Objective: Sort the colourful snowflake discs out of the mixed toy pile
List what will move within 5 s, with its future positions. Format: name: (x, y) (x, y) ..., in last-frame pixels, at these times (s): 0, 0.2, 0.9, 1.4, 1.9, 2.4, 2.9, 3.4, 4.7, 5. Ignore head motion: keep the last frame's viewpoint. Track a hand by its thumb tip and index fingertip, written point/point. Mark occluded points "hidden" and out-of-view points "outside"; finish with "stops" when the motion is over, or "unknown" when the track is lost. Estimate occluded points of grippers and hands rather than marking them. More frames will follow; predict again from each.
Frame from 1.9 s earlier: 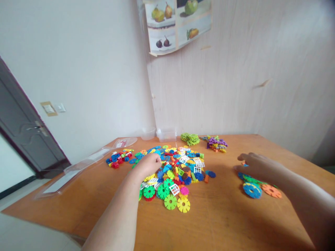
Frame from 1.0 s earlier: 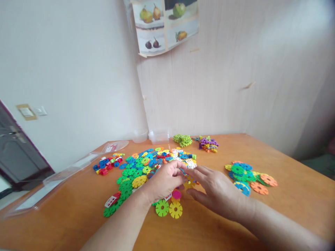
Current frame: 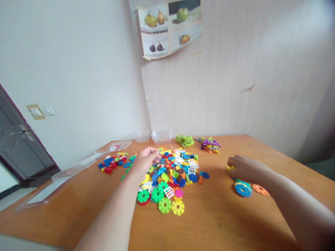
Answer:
yellow snowflake disc: (230, 169) (231, 178) (226, 175) (229, 176) (235, 177) stops
yellow snowflake disc: hidden hidden hidden hidden hidden hidden hidden (165, 164) (232, 168) (236, 170)
left hand: (161, 152)/(159, 153) (158, 151)/(156, 153) (160, 154)/(158, 155) (169, 166)/(169, 163) (171, 176)/(174, 171) (164, 164)/(168, 164) (164, 174)/(166, 171) (164, 162)/(165, 161) (163, 168)/(163, 166) (159, 173)/(162, 170)
right hand: (232, 170)/(231, 169) (235, 170)/(235, 171) (226, 178)/(220, 177) (219, 174)/(220, 178) (205, 185)/(208, 190) (204, 185)/(206, 190) (204, 186)/(205, 189) (203, 184)/(204, 187) (235, 173)/(230, 169) (237, 173)/(234, 170)

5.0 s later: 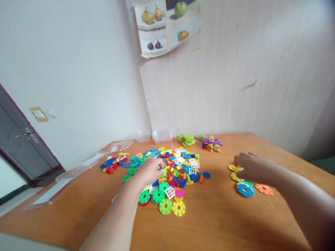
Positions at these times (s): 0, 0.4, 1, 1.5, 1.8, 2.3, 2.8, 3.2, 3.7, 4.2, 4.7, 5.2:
yellow snowflake disc: (238, 169) (238, 177) (238, 177) (238, 177) (238, 177) hidden hidden hidden hidden hidden hidden hidden
lime green snowflake disc: (164, 173) (165, 170) (195, 184) (221, 167) (233, 167) (234, 177) (240, 177) stops
small lime green block: hidden hidden hidden hidden hidden hidden hidden hidden hidden (181, 175) (179, 173) (154, 145)
left hand: (160, 172)/(162, 170) (162, 169)/(163, 169) (196, 179)/(187, 175) (171, 156)/(170, 156) (164, 153)/(162, 155) (164, 157)/(163, 158) (174, 174)/(180, 172) (169, 168)/(175, 168) (182, 176)/(186, 175) (184, 178)/(186, 177) (185, 176)/(185, 176) (152, 148)/(151, 149)
right hand: (240, 172)/(236, 169) (229, 166)/(228, 161) (194, 192)/(188, 174) (220, 170)/(217, 167) (234, 171)/(230, 168) (231, 169)/(228, 170) (210, 183)/(208, 186) (201, 181)/(200, 182) (193, 183)/(192, 181) (193, 179)/(196, 183) (193, 177)/(191, 178) (194, 178)/(190, 176)

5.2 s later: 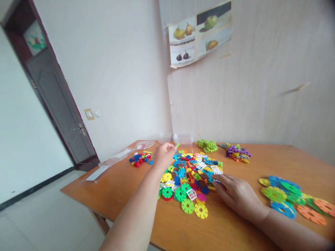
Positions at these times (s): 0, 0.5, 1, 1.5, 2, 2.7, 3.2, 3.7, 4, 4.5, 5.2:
small red block: hidden hidden hidden hidden hidden hidden hidden hidden (185, 182) (168, 164) (142, 162)
left hand: (175, 149)/(174, 149) (134, 159)/(133, 160) (136, 158)/(134, 162) (133, 158)/(133, 161) (142, 157)/(141, 155) (180, 178)/(184, 178) (181, 179)/(183, 179) (183, 185)/(185, 185) (183, 185)/(185, 184) (173, 165)/(174, 164) (143, 165)/(143, 165)
right hand: (216, 184)/(212, 182) (215, 185)/(213, 187) (215, 186)/(213, 187) (215, 186)/(213, 188) (215, 186)/(214, 189) stops

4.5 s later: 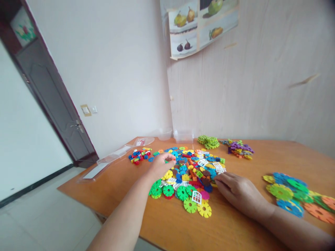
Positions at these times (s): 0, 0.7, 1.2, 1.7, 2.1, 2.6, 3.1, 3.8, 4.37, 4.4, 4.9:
small red block: (169, 161) (141, 159) hidden hidden hidden hidden hidden hidden hidden hidden hidden
pile of mixed colourful toys: (184, 176) (184, 176) (184, 176) (183, 175) (183, 173) (183, 170) (185, 166) (184, 171) (190, 171) (191, 171) (199, 180)
left hand: (174, 162)/(174, 161) (143, 162)/(142, 162) (144, 161)/(145, 160) (156, 156)/(158, 153) (165, 153)/(163, 152) (169, 151)/(169, 152) (169, 145)/(177, 153) (169, 141)/(167, 145) (174, 143)/(176, 152) (175, 144)/(176, 152) (169, 148)/(176, 156)
right hand: (219, 183)/(217, 186) (218, 183)/(217, 187) (218, 184)/(217, 187) (218, 184)/(216, 188) (217, 185)/(216, 191) (217, 186)/(214, 191) (217, 186)/(214, 191) (216, 185)/(215, 193) (216, 185)/(214, 191) (216, 185)/(214, 191) (217, 184)/(217, 190)

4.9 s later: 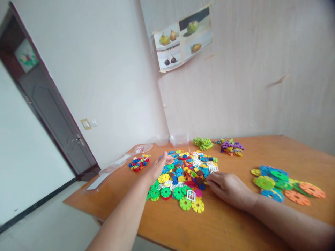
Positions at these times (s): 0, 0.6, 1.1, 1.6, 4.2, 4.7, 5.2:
left hand: (164, 153)/(173, 160) (158, 171)/(156, 169) (173, 163)/(170, 161) (183, 155)/(184, 155) unknown

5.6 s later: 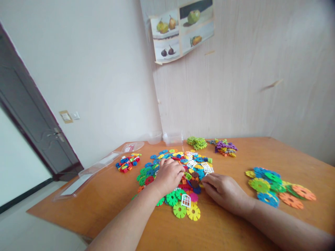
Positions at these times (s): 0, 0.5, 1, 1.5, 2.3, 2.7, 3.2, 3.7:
small yellow block: (184, 177) (155, 154) (131, 158) hidden hidden hidden hidden hidden
left hand: (183, 173)/(185, 176) (153, 153)/(154, 153) (128, 158)/(128, 158) (127, 161)/(127, 162) (132, 159)/(133, 159) (166, 162)/(168, 162) (173, 181)/(178, 178) (179, 178)/(183, 178)

